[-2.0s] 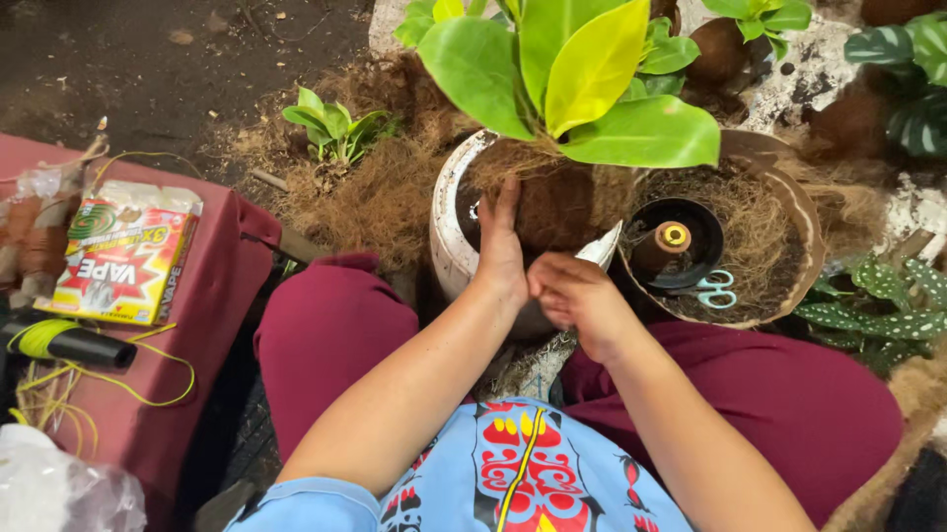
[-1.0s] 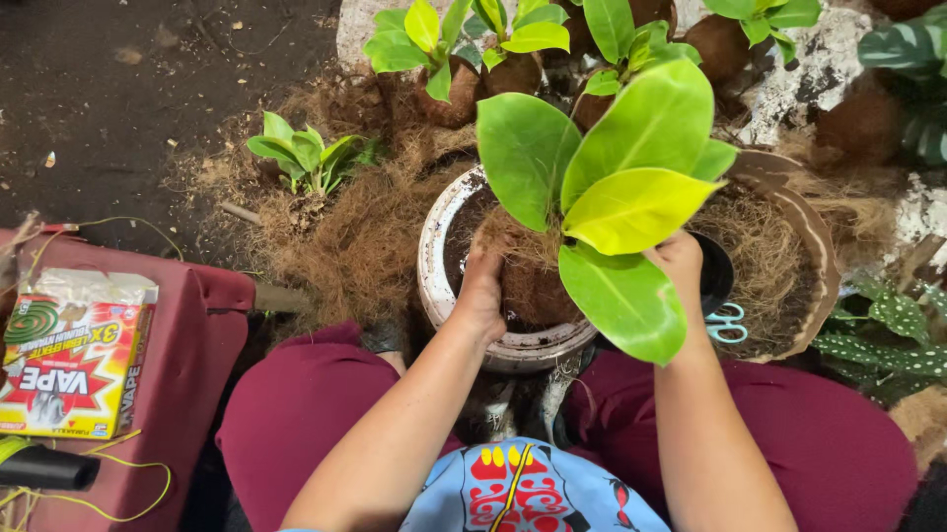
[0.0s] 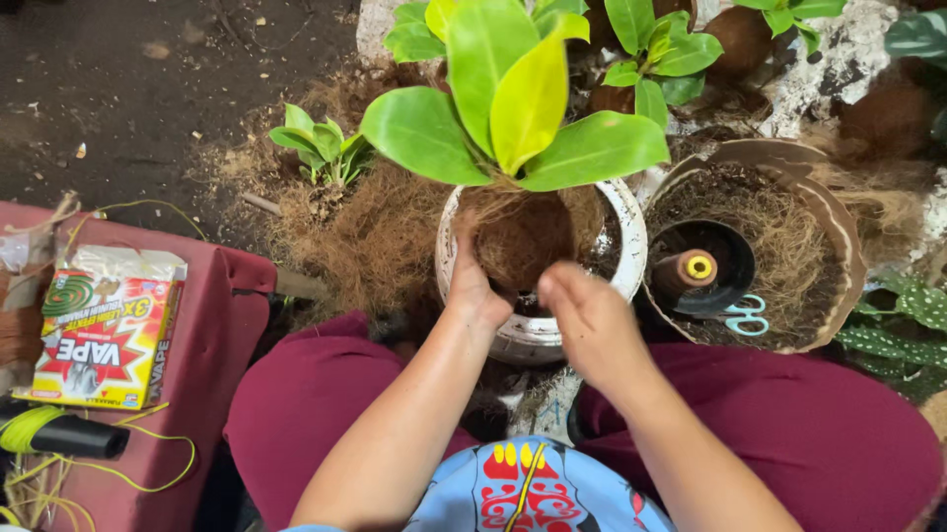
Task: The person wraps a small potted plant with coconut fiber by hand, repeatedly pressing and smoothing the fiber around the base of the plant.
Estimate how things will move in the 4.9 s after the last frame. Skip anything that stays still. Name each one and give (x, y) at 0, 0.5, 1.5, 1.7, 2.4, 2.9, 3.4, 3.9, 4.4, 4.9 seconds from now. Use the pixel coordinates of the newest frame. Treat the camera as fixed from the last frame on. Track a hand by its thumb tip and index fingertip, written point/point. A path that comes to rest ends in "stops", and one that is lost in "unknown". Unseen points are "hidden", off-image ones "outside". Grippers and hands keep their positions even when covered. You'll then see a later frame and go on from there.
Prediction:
leafy plant with coconut fiber root ball: (518, 214) (534, 216) (541, 250) (542, 234) (527, 258) (532, 275) (530, 229) (514, 235) (520, 268) (535, 293)
left hand: (468, 213)/(510, 205) (463, 200)/(509, 200) (494, 229)/(524, 235) (494, 224)/(493, 217) (479, 221)/(517, 241) (488, 241)/(511, 262) (481, 223)/(512, 212) (468, 217)/(508, 217) (476, 230)/(517, 238) (508, 261)/(533, 254)
right hand: (555, 292)/(554, 297) (582, 258)/(577, 242) (605, 250)/(602, 234) (510, 337)/(508, 343) (634, 223)/(626, 231) (631, 217)/(619, 211) (513, 299)/(511, 322) (512, 306)/(505, 326) (619, 221)/(608, 224) (637, 206)/(617, 200)

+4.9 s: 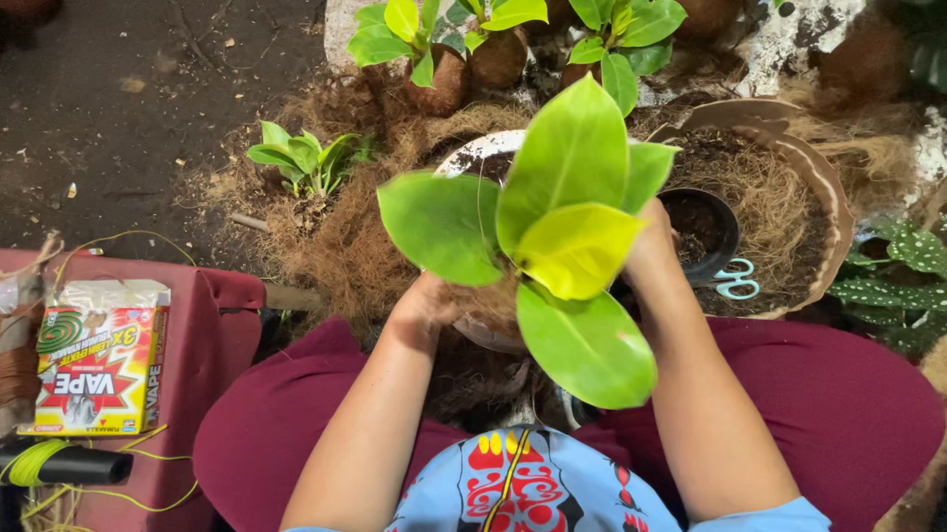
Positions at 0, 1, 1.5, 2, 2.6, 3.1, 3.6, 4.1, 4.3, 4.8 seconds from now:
leafy plant with coconut fiber root ball: (515, 278) (526, 266) (472, 197) (508, 251) (483, 202) (492, 232) (524, 248) (551, 274) (559, 273) (571, 278)
left hand: (484, 249)/(510, 239) (485, 234)/(491, 223) (406, 207)/(457, 191) (446, 214)/(492, 234) (420, 214)/(464, 203) (428, 210)/(481, 210) (458, 221)/(471, 214) (468, 254)/(526, 253) (486, 263)/(525, 262) (495, 263)/(536, 251)
right hand: (605, 180)/(586, 176) (583, 213)/(580, 192) (479, 307)/(482, 323) (611, 183)/(598, 188) (484, 300)/(485, 318) (579, 202)/(575, 212) (602, 206)/(594, 188) (591, 221)/(587, 185) (594, 226)/(594, 191) (614, 221)/(616, 191)

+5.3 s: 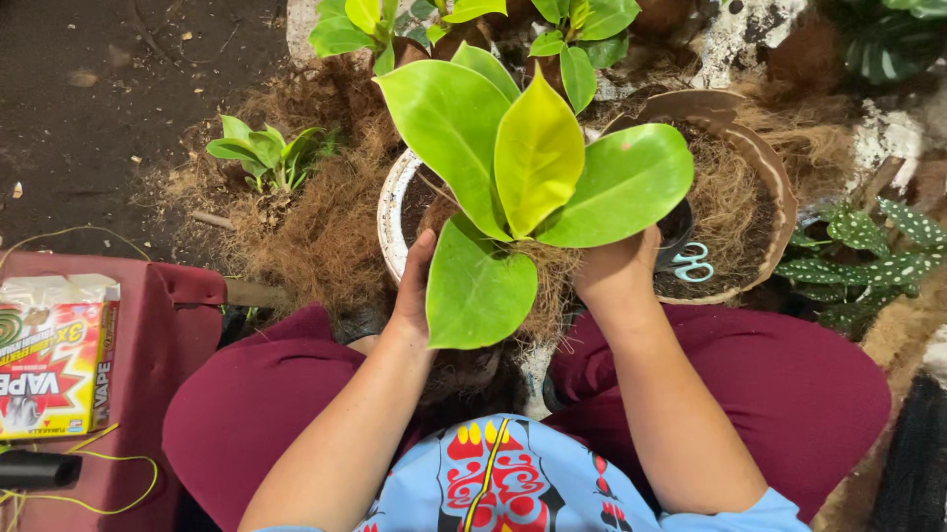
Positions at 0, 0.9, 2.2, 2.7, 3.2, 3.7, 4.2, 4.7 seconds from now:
leafy plant with coconut fiber root ball: (511, 259) (516, 184) (488, 174) (501, 205) (543, 224) (488, 178) (492, 179) (520, 205)
left hand: (428, 233)/(485, 221) (433, 189)/(479, 169) (412, 188)/(460, 180) (425, 189)/(469, 193) (442, 209)/(484, 212) (436, 198)/(446, 198) (417, 187)/(456, 172) (459, 202)/(482, 204)
right hand: (580, 220)/(574, 174) (493, 288)/(499, 312) (493, 279)/(491, 282) (591, 187)/(581, 195) (591, 173)/(588, 160) (518, 236)/(510, 250) (565, 224)/(558, 218) (594, 180)/(595, 189)

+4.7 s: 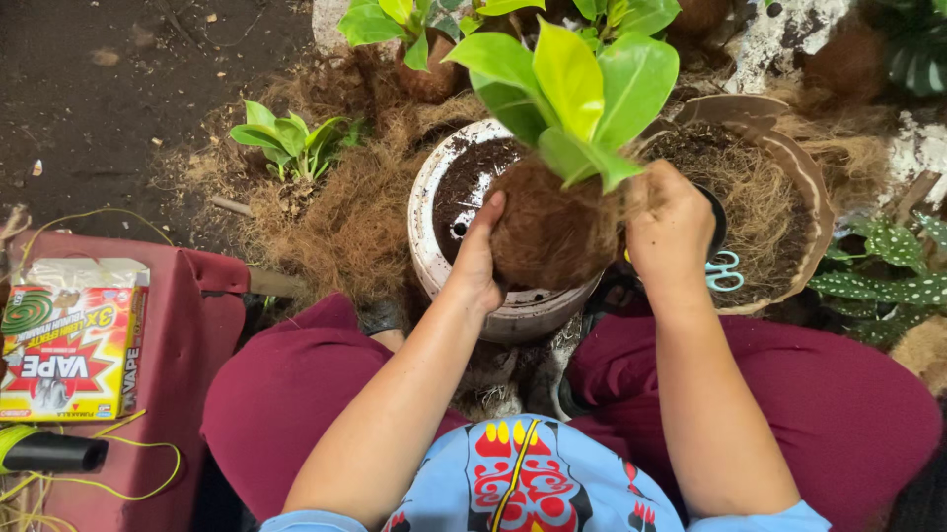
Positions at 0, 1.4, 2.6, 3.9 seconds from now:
leafy plant with coconut fiber root ball: (556, 204) (545, 190) (508, 164) (536, 201)
left hand: (496, 198)/(516, 201) (489, 191)/(513, 194) (430, 179)/(481, 173) (460, 191)/(501, 192)
right hand: (640, 183)/(639, 192) (628, 179)/(626, 191) (515, 276)/(509, 280) (542, 221)/(544, 189)

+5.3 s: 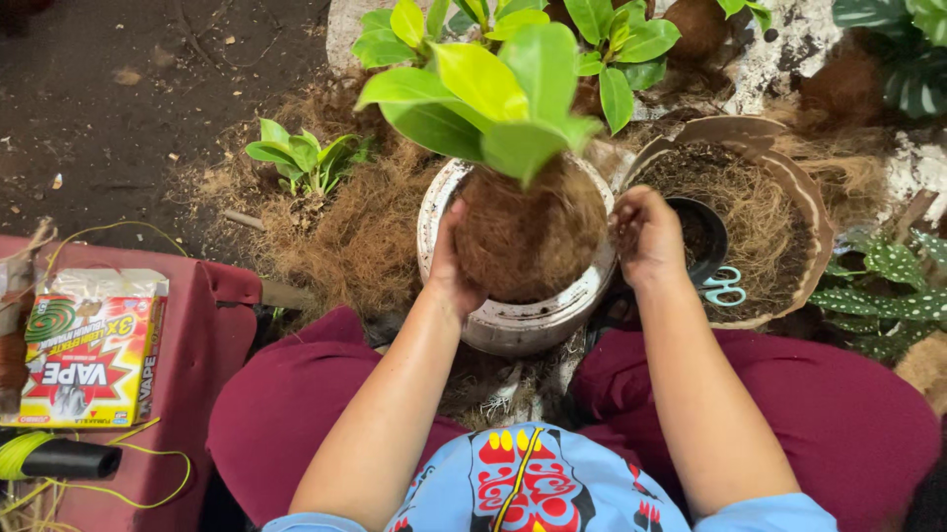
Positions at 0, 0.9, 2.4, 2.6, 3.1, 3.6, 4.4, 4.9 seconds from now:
leafy plant with coconut fiber root ball: (530, 207) (547, 243) (531, 236) (522, 237) (527, 249) (536, 241) (532, 193) (535, 197)
left hand: (459, 202)/(498, 195) (487, 203)/(526, 213) (474, 206)/(484, 206) (460, 204)/(477, 201) (478, 220)/(492, 212) (484, 214)/(492, 203) (512, 190)/(499, 183) (493, 193)/(490, 190)
right hand: (628, 189)/(631, 200) (614, 200)/(577, 199) (599, 213)/(586, 188) (596, 213)/(582, 192) (593, 222)/(567, 213) (602, 215)/(579, 200) (558, 173)/(565, 154) (519, 229)/(561, 159)

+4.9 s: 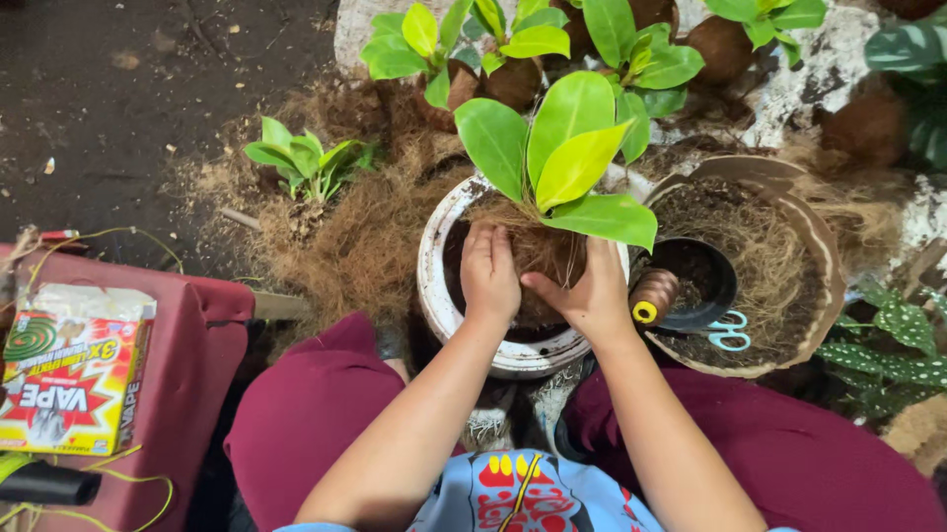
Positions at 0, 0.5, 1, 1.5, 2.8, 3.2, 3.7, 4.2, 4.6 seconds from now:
leafy plant with coconut fiber root ball: (543, 239) (524, 243) (516, 263) (534, 240) (502, 219) (503, 212) (507, 209) (508, 203) (514, 220)
left hand: (499, 230)/(496, 222) (483, 278)/(465, 249) (455, 255)/(469, 235) (476, 208)/(485, 218) (460, 191)/(489, 188) (453, 190)/(482, 193) (459, 185)/(486, 196) (464, 191)/(495, 192) (466, 204)/(483, 193)
right hand: (524, 276)/(573, 208) (556, 248)/(594, 210) (569, 255)/(552, 233) (625, 237)/(587, 217) (543, 225)/(539, 199) (510, 242)/(532, 191) (490, 254)/(509, 210) (497, 245)/(497, 222) (554, 214)/(550, 190)

